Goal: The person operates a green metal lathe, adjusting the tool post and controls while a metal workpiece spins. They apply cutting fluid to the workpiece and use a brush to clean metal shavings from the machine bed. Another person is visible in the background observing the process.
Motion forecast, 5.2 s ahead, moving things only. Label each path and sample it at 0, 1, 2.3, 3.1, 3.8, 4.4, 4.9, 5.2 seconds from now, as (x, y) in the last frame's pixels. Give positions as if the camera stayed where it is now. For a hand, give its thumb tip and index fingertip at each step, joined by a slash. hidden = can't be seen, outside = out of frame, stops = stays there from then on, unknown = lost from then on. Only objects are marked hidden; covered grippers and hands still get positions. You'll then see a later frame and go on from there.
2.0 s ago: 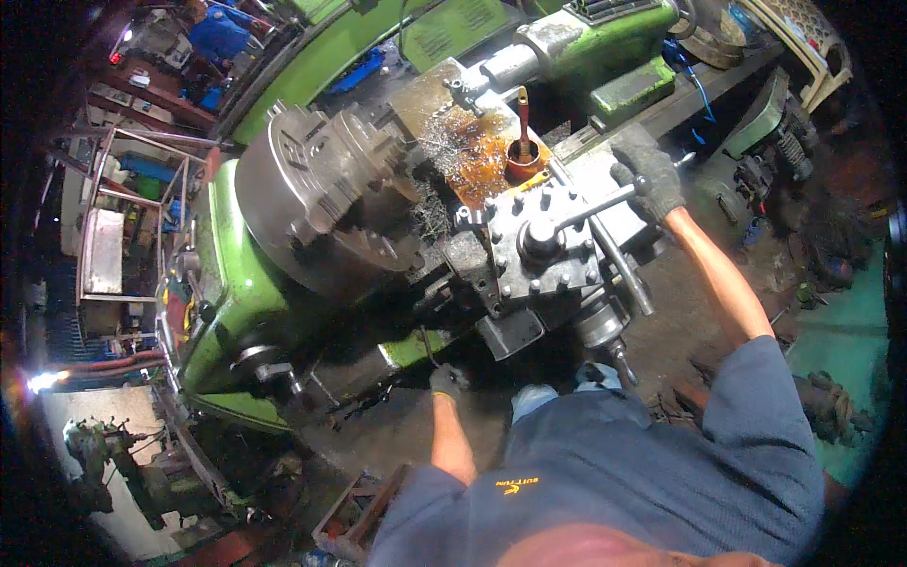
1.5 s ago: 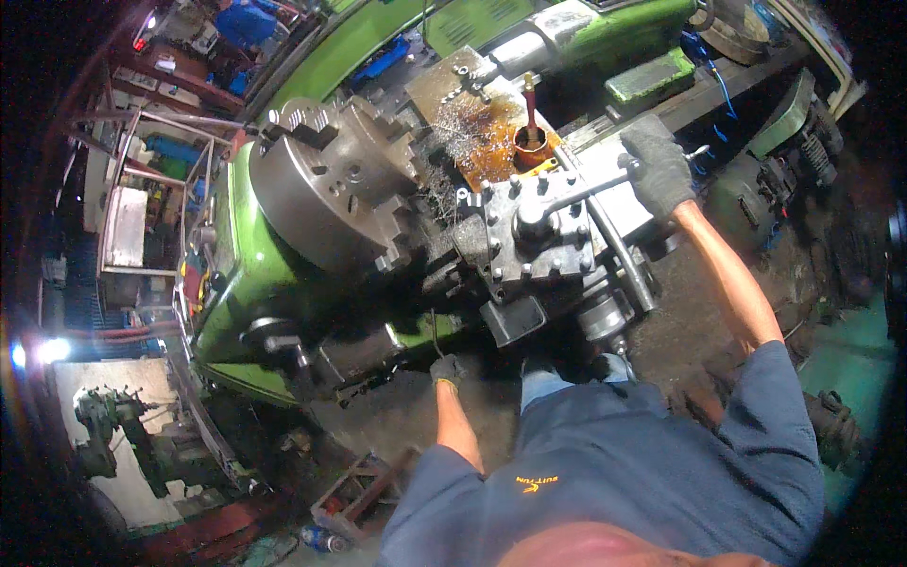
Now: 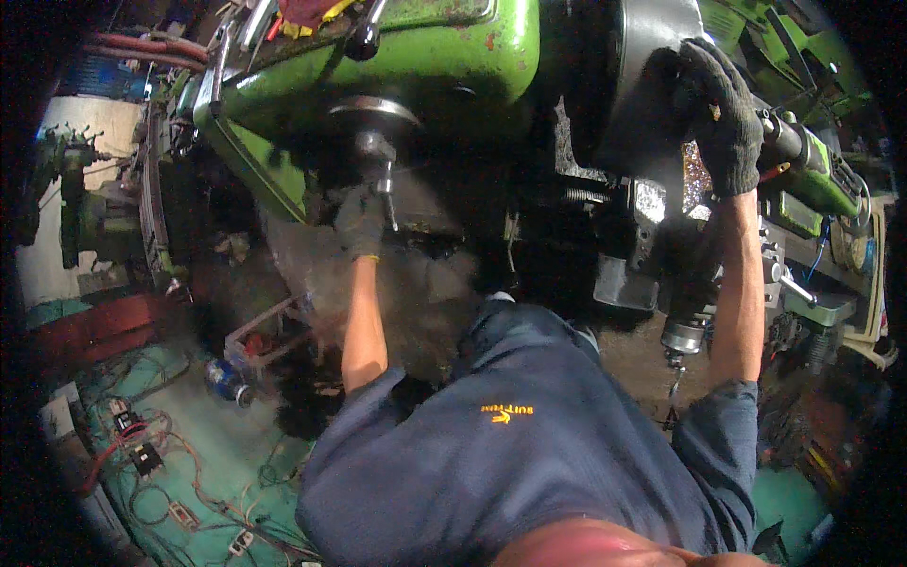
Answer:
T-handle chuck key: hidden (617, 36) (710, 6) outside outside outside outside outside
long steel extension pipe: hidden (738, 302) (817, 218) (802, 142) (776, 63) (783, 42) (786, 30) (815, 160)
large steel lathe chuck: (655, 92) (647, 74) stops
left hand: (364, 192)/(356, 187) (598, 21)/(610, 11) (717, 14)/(715, 5) (721, 30)/(719, 18) outside outside outside outside
right hand: (695, 86)/(691, 48) (738, 308)/(740, 305) (817, 280)/(820, 269) (824, 232)/(831, 227) (832, 177)/(837, 182) (819, 72)/(817, 60) (812, 52)/(813, 36) (825, 202)/(824, 202)

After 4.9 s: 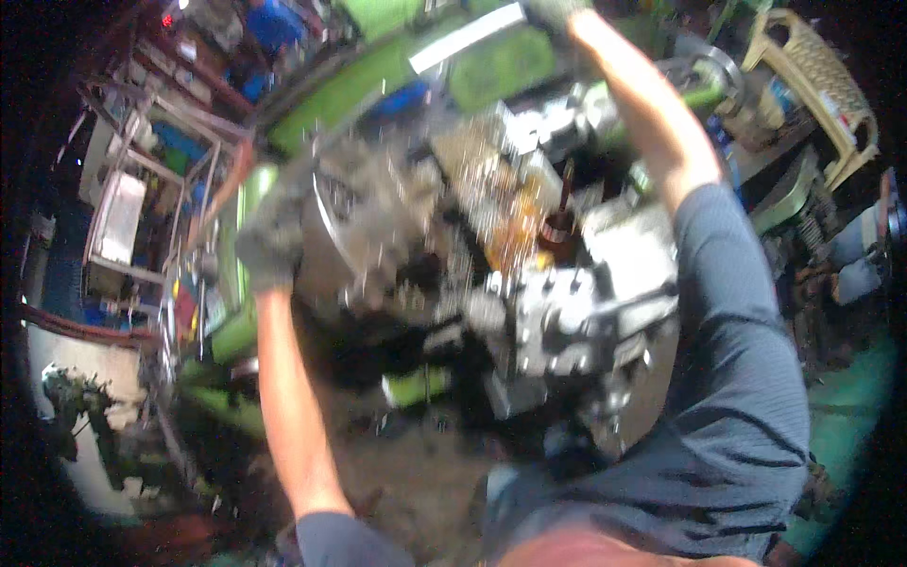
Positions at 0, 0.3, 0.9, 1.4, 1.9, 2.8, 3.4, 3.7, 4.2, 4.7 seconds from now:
T-handle chuck key: (309, 167) (327, 142) (352, 137) (324, 154) (349, 167) (366, 157) (358, 158) (361, 155) (346, 148) (319, 149)
long steel extension pipe: (475, 34) (617, 110) (652, 302) (629, 283) (635, 313) stops
small cylindrical metal sleeve workpiece: hidden hidden hidden hidden hidden hidden (469, 169) (493, 137) (683, 206) (733, 326)
left hand: (288, 200)/(298, 187) (290, 187)/(300, 175) (365, 103)/(365, 92) (316, 124)/(321, 113) (327, 132)/(333, 115) (336, 127)/(341, 127) (328, 127)/(334, 128) (337, 127)/(342, 118) (333, 128)/(338, 121) (298, 111)/(307, 109)
right hand: (516, 16)/(503, 1) (661, 135)/(663, 134) (659, 343)/(669, 342) (641, 328)/(657, 319) (580, 231)/(575, 210) (471, 191)/(466, 182) (477, 176)/(477, 174) (482, 149)/(492, 140) (685, 237)/(694, 215) (713, 322)/(731, 311)

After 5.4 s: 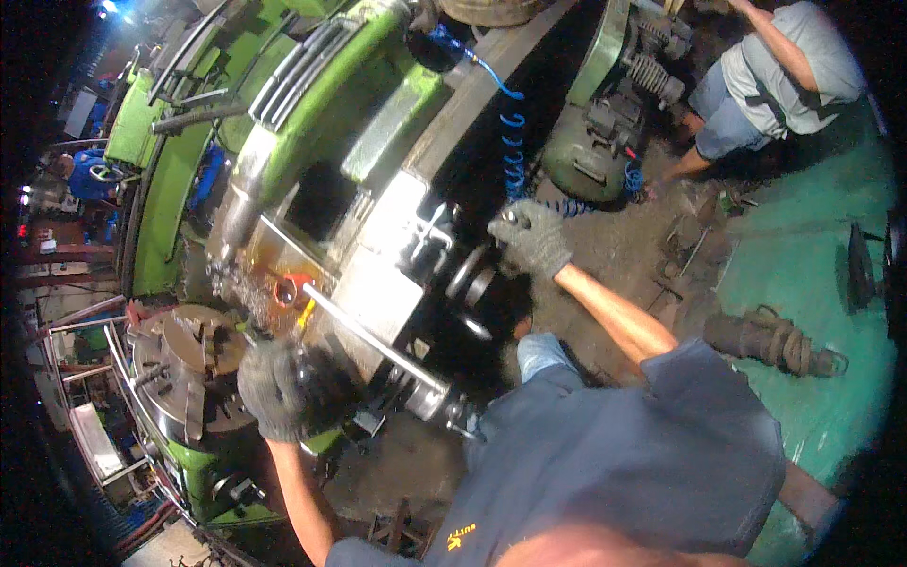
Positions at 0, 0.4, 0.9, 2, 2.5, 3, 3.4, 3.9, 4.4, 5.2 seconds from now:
small cylindrical metal sleeve workpiece: (510, 217) (502, 105) hidden (267, 228) (280, 381) (305, 467) (301, 461) (297, 447) (294, 438) (304, 438)
left hand: (286, 361)/(283, 345) (310, 374)/(301, 363) (309, 369)/(305, 355) (307, 345)/(302, 342) (295, 483)/(270, 465) (293, 476)/(303, 457) (294, 470)/(303, 456) (302, 460)/(288, 445) (295, 450)/(286, 434) (297, 447)/(298, 432)
right hand: (494, 228)/(509, 224) (509, 88)/(508, 106) (413, 21)/(414, 15) (280, 243)/(261, 225) (309, 476)/(277, 460) (310, 485)/(297, 469) (305, 471)/(293, 454) (304, 450)/(305, 437) (312, 446)/(313, 432) (311, 447)/(311, 425)

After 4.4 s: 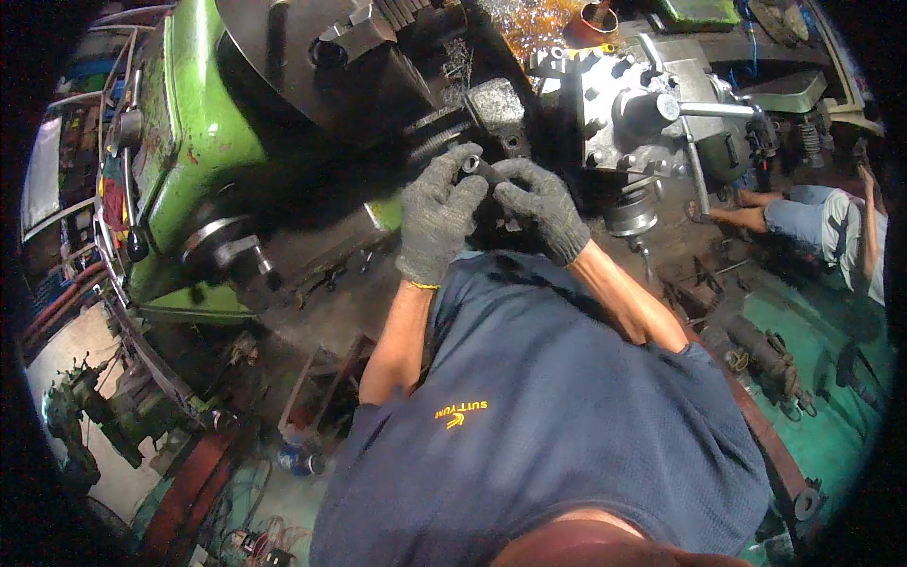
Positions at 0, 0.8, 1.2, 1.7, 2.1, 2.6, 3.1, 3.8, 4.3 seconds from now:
T-handle chuck key: (276, 35) (276, 35) (276, 35) (276, 35) outside outside outside outside outside
small cylindrical metal sleeve workpiece: (472, 166) (499, 173) (489, 168) (489, 78) (477, 26) outside outside outside outside
left hand: (482, 182)/(477, 153) (480, 181)/(485, 162) (452, 166)/(464, 170) (466, 104)/(454, 94) outside outside outside outside outside
right hand: (495, 192)/(490, 176) (513, 189)/(521, 162) (510, 199)/(510, 153) (536, 73)/(522, 56) outside outside outside stops

